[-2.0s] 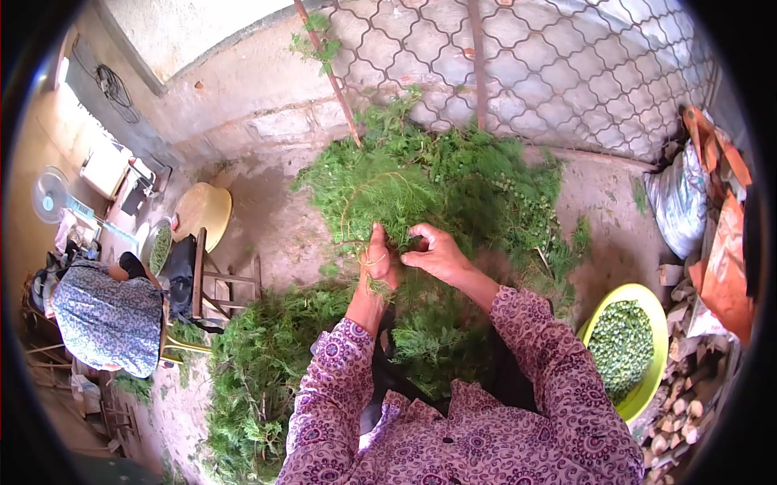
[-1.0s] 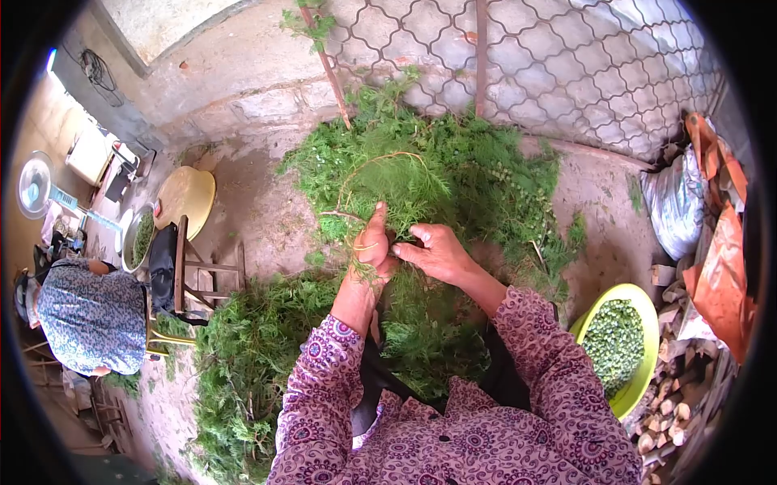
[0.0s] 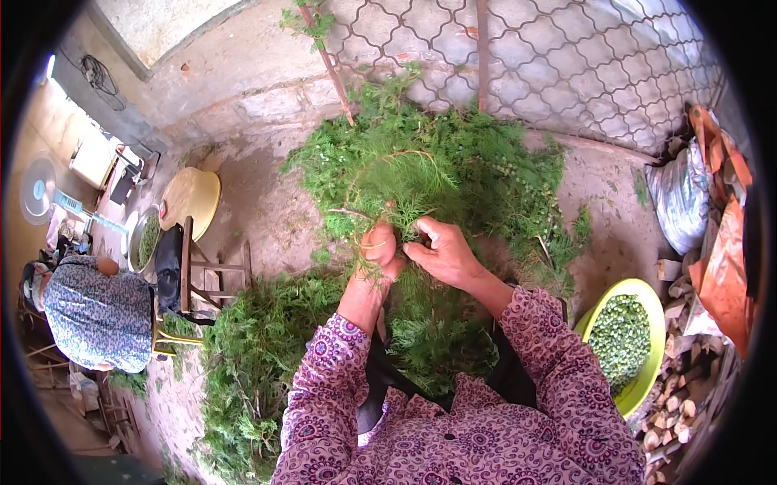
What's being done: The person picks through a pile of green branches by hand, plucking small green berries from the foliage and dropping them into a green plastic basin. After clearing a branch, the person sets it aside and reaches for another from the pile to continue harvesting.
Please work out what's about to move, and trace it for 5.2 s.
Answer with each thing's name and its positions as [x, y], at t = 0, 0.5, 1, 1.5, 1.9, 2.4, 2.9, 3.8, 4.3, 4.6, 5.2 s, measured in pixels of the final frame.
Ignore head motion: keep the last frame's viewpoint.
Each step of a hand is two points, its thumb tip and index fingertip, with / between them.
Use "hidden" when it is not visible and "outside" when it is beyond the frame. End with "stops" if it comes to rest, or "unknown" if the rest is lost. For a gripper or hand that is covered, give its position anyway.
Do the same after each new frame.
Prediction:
green leafy cypress branch: [401, 204] [400, 203] [418, 199] [427, 213] [426, 222] [453, 190] [432, 190] [394, 218] [422, 198] [423, 210] [417, 207]
left hand: [407, 244]/[397, 206] [393, 234]/[396, 220] [392, 203]/[394, 211] [418, 223]/[417, 227] [409, 216]/[410, 219] [405, 209]/[395, 200] [418, 208]/[409, 206] [340, 208]/[365, 191] [385, 188]/[410, 185] [377, 190]/[406, 184] [374, 198]/[403, 190]
right hand: [409, 247]/[418, 237] [416, 261]/[421, 268] [510, 176]/[503, 181] [450, 248]/[483, 240] [451, 267]/[470, 252] [470, 223]/[493, 232] [450, 237]/[464, 242] [475, 201]/[465, 205] [411, 244]/[424, 243] [422, 238]/[426, 236] [426, 223]/[421, 224]

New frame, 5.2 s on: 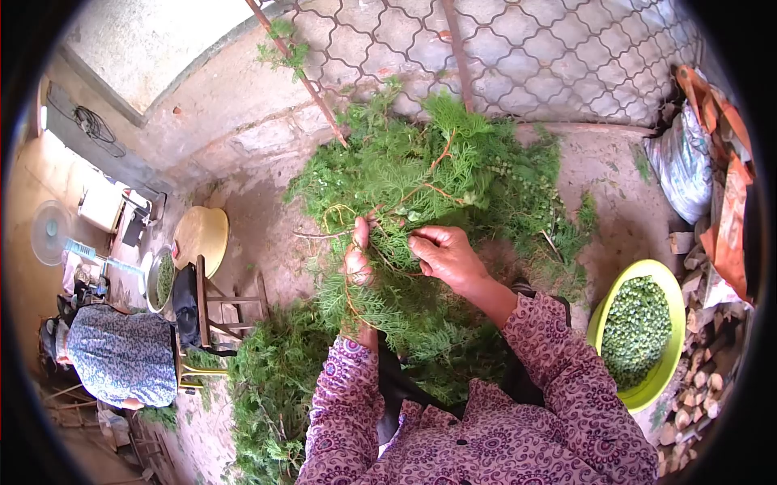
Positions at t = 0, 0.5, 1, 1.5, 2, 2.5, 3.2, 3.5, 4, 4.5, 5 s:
green leafy cypress branch: [401, 228] [393, 235] [377, 242] [383, 240] [385, 244] [368, 256] [407, 323] [412, 323] [396, 327] [404, 323] [415, 320]
handful of small green berries: hidden hidden [426, 243] [428, 244] [430, 246] [432, 247] [451, 316] [450, 321] [437, 319] stops
left hand: [357, 225]/[386, 213] [378, 221]/[402, 214] [348, 227]/[364, 220] [361, 225]/[382, 218] [367, 226]/[391, 223] [374, 229]/[385, 225] [421, 312]/[426, 295] [421, 315]/[425, 300] [410, 309]/[420, 303] [418, 306]/[421, 296] [426, 301]/[426, 294]
right hand: [410, 243]/[407, 244] [407, 242]/[414, 243] [423, 226]/[418, 227] [413, 228]/[417, 227] [411, 238]/[417, 237] [423, 227]/[425, 232] [437, 295]/[436, 289] [435, 300]/[437, 298] [428, 303]/[423, 297] [420, 307]/[419, 303] [422, 305]/[424, 305]

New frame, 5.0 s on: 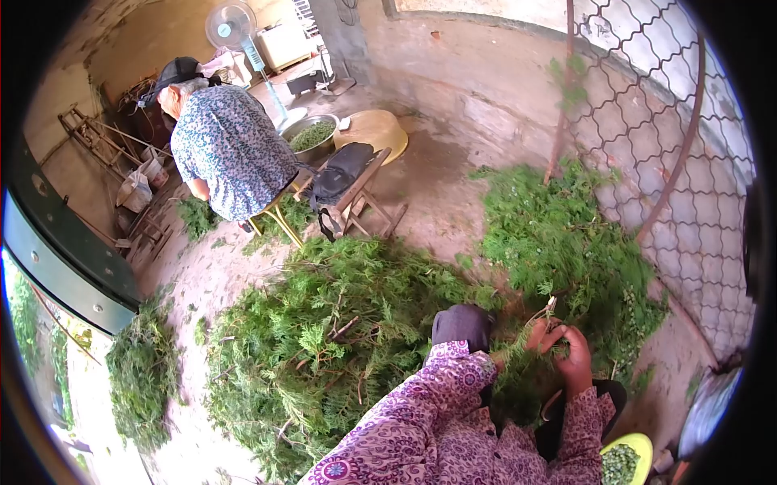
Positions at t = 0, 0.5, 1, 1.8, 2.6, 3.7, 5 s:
green leafy cypress branch: [540, 337] [539, 339] [539, 342] [538, 342] hidden [564, 314] [588, 357]
handful of small green berries: [561, 349] [561, 348] [561, 349] [561, 348] [561, 347] [658, 382] hidden
right hand: [566, 328]/[565, 330] [565, 327]/[565, 327] [564, 328]/[562, 330] [567, 326]/[566, 327] [565, 327]/[565, 327] [670, 372]/[668, 370] [587, 402]/[605, 385]

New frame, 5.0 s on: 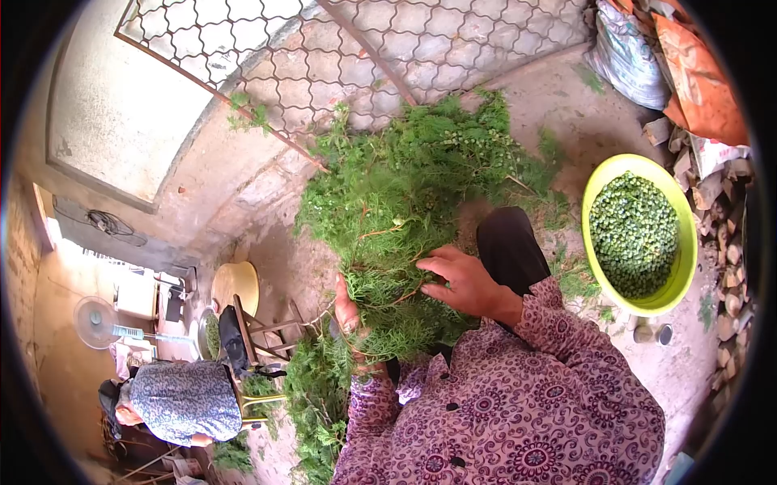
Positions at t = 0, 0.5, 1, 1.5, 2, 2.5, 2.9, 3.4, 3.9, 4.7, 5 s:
green leafy cypress branch: [386, 269] [376, 280] [328, 292] [363, 275] [381, 268] [371, 278] [388, 262] [398, 276] [396, 271] [400, 278] [399, 277]
left hand: [339, 276]/[371, 260] [331, 280]/[360, 274] [274, 306]/[294, 300] [301, 292]/[326, 289] [315, 283]/[344, 287] [305, 294]/[331, 287] [323, 289]/[348, 286] [336, 300]/[359, 295] [373, 302]/[381, 302] [345, 322]/[357, 315] [357, 326]/[354, 322]
right hand: [428, 289]/[423, 262] [431, 293]/[431, 278] [438, 262]/[434, 273] [414, 270]/[415, 272] [425, 256]/[428, 254] [617, 191]/[629, 171] [507, 209]/[507, 188] [431, 285]/[428, 264] [440, 235]/[440, 232] [423, 262]/[419, 264] [430, 254]/[429, 244]

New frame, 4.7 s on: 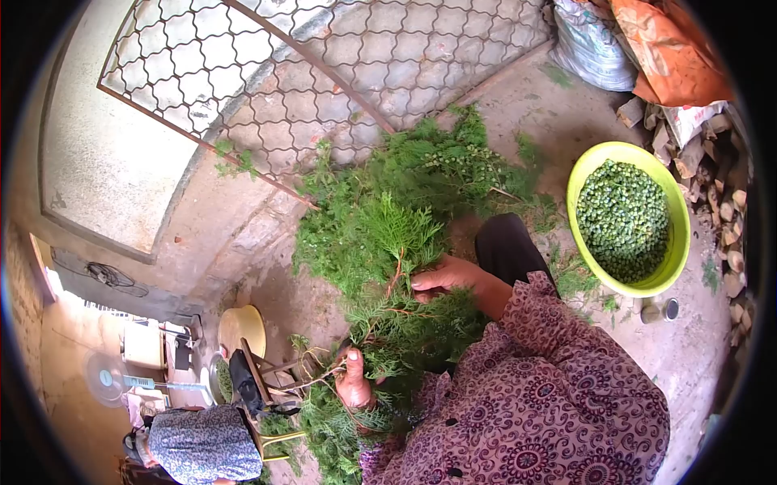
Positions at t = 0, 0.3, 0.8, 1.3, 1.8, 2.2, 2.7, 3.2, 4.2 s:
green leafy cypress branch: [395, 303] [394, 303] [395, 305] [396, 304] [398, 297] [404, 298] [340, 302] [358, 294] [390, 259]
left hand: [348, 351]/[359, 343] [359, 353]/[357, 350] [351, 357]/[350, 354] [359, 354]/[358, 353] [345, 348]/[360, 343] [352, 343]/[368, 341] [301, 362]/[310, 356] [304, 321]/[323, 326] [387, 324]/[379, 312]
right hand: [413, 285]/[410, 288] [421, 276]/[418, 268] [429, 258]/[426, 261] [430, 245]/[429, 245] [437, 251]/[430, 247] [427, 277]/[413, 254] [594, 164]/[597, 157] [560, 201]/[569, 182] [450, 293]/[437, 282]

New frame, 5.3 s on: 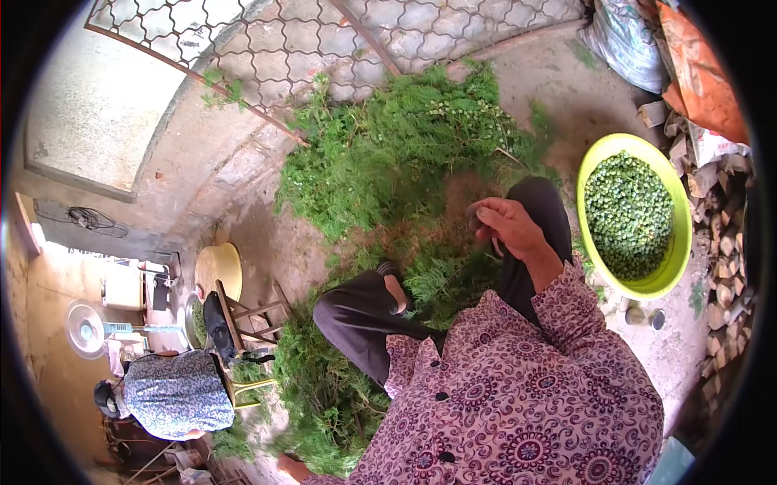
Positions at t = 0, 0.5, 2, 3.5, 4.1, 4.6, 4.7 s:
left hand: [278, 446]/[281, 449] [296, 413]/[297, 415] [304, 378]/[308, 376] [305, 366]/[307, 361] [323, 316]/[328, 315] [353, 236]/[356, 236] [359, 228]/[361, 229]
right hand: [482, 211]/[471, 211] [491, 203]/[477, 207] [566, 199]/[556, 203] [574, 235]/[568, 237] [486, 172]/[483, 177] [437, 201]/[443, 207] [440, 217]/[445, 222]

